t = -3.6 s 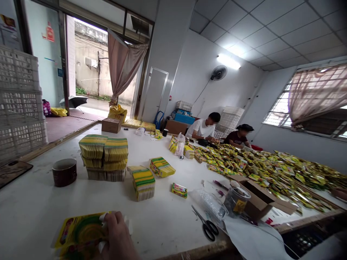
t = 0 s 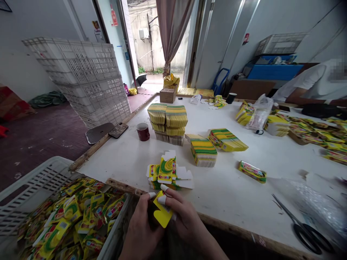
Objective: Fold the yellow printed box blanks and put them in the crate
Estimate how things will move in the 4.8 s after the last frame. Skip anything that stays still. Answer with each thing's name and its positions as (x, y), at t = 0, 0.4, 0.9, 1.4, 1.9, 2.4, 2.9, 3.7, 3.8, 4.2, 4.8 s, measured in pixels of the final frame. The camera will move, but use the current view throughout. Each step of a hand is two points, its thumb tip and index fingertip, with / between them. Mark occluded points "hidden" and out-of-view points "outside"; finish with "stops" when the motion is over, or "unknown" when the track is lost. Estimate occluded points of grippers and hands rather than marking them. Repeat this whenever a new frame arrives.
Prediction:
yellow printed box blank: (161, 209) (158, 211) (152, 205) hidden hidden hidden hidden hidden hidden hidden hidden
yellow printed box blank: (167, 168) (167, 168) (167, 168) (168, 163) (169, 175) (169, 176) (165, 175) (152, 198) (156, 195) (155, 208) (163, 208)
left hand: (161, 215)/(152, 194) (162, 222)/(154, 193) (147, 212)/(142, 190) (129, 203)/(123, 190) (166, 200)/(158, 163) (171, 193)/(171, 164) (140, 199)/(132, 182) (143, 198)/(152, 191) (146, 199)/(152, 193) (144, 200)/(145, 193) (169, 223)/(159, 194)
right hand: (167, 211)/(156, 199) (166, 223)/(162, 213) (170, 201)/(166, 176) (176, 148)/(176, 142) (187, 175)/(187, 164) (185, 189)/(174, 175) (176, 192)/(175, 175) (157, 214)/(158, 196) (158, 210)/(159, 198) (161, 216)/(159, 213) (177, 210)/(179, 182)

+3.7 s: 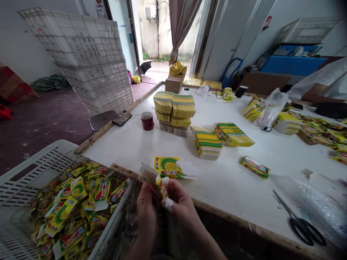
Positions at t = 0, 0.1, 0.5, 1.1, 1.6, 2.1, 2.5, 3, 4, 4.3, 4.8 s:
yellow printed box blank: (157, 185) (161, 182) (159, 194) (166, 195) (169, 201) (164, 199) (160, 193) hidden hidden hidden hidden
yellow printed box blank: (171, 166) (171, 166) (171, 166) (171, 166) (171, 166) (171, 166) (171, 166) (169, 164) (151, 195) (157, 187) (159, 215)
left hand: (148, 184)/(157, 179) (150, 186)/(156, 181) (149, 187)/(149, 180) (172, 209)/(163, 182) (170, 214)/(168, 189) (166, 207)/(159, 184) (160, 201)/(147, 178) (122, 188)/(135, 179) unknown
right hand: (162, 200)/(163, 184) (163, 197)/(164, 186) (165, 202)/(164, 200) (181, 198)/(185, 172) (169, 204)/(166, 181) (172, 206)/(166, 193) (171, 201)/(177, 173) (184, 177)/(181, 162) (157, 210)/(158, 202) (165, 200)/(164, 199) (178, 209)/(168, 211)

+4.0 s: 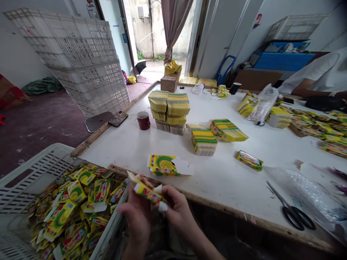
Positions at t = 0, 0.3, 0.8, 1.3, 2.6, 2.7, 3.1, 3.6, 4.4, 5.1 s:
yellow printed box blank: (147, 192) (154, 184) (156, 210) (173, 200) (101, 179) (101, 180) hidden hidden hidden hidden
yellow printed box blank: (167, 165) (167, 165) (167, 165) (167, 165) (163, 163) (163, 164) (145, 188) (151, 191) (175, 206) (161, 197)
right hand: (154, 207)/(155, 199) (162, 196)/(161, 196) (175, 204)/(165, 207) (170, 192)/(162, 183) (178, 176)/(174, 162) (181, 174)/(175, 162) (163, 198)/(163, 176) (164, 196)/(162, 192) (171, 196)/(166, 180) (171, 200)/(162, 183)

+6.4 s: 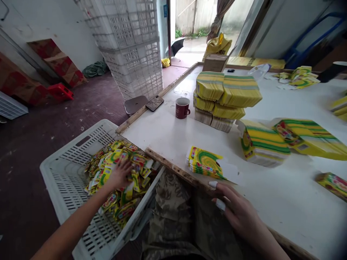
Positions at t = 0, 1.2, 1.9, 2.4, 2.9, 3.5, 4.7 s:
yellow printed box blank: (209, 162) (209, 162) (205, 161) (206, 170) (193, 187) (206, 216) (205, 201)
left hand: (129, 179)/(133, 166) (153, 173)/(154, 165) (118, 208)/(118, 204) (208, 224)/(192, 156) (181, 181)/(200, 179) (213, 225)/(198, 170) (199, 210)/(201, 188)
right hand: (223, 198)/(213, 186) (218, 202)/(208, 194) (226, 175)/(217, 162) (221, 191)/(229, 171) (202, 215)/(203, 196) (234, 214)/(219, 213) (216, 211)/(216, 183)

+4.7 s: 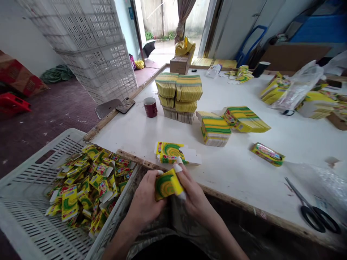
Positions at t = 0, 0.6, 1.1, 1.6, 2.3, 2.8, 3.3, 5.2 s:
yellow printed box blank: (169, 184) (163, 177) hidden hidden hidden hidden hidden hidden
yellow printed box blank: (173, 152) (173, 152) (172, 149) (152, 179) (165, 180) (168, 183) (174, 190) hidden
yellow printed box blank: hidden hidden hidden (173, 151) (173, 151) (173, 151) (173, 151) (153, 174)
left hand: (164, 193)/(163, 174) (160, 184)/(151, 164) (124, 174)/(132, 164) unknown
right hand: (174, 189)/(171, 166) (172, 187)/(179, 158) (184, 163)/(184, 149) (158, 199)/(161, 178) (173, 185)/(175, 183) (177, 191)/(172, 183) (176, 185)/(169, 169) (162, 187)/(162, 176)

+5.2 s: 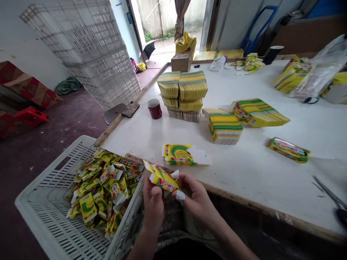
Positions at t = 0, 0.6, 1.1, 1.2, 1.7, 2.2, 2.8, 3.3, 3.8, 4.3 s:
yellow printed box blank: (162, 178) (179, 187) (183, 188) (183, 187) (175, 186) (169, 179) hidden hidden hidden hidden
yellow printed box blank: (182, 153) (182, 153) (182, 153) (182, 153) (182, 153) (182, 153) (155, 184) (168, 180) (183, 189) (180, 192)
left hand: (158, 180)/(162, 172) (183, 201)/(174, 173) (188, 199)/(178, 176) (188, 199)/(179, 176) (176, 194)/(170, 173) (169, 187)/(159, 167) (144, 191)/(159, 172) (152, 179)/(157, 171) (190, 202)/(176, 174) (186, 203)/(181, 179)
right hand: (172, 192)/(171, 180) (189, 190)/(194, 168) (185, 181)/(177, 170) (187, 180)/(176, 170) (184, 192)/(175, 172) (179, 187)/(181, 161) (170, 206)/(170, 177) (189, 184)/(181, 183) (188, 181)/(189, 162) (176, 204)/(174, 174)

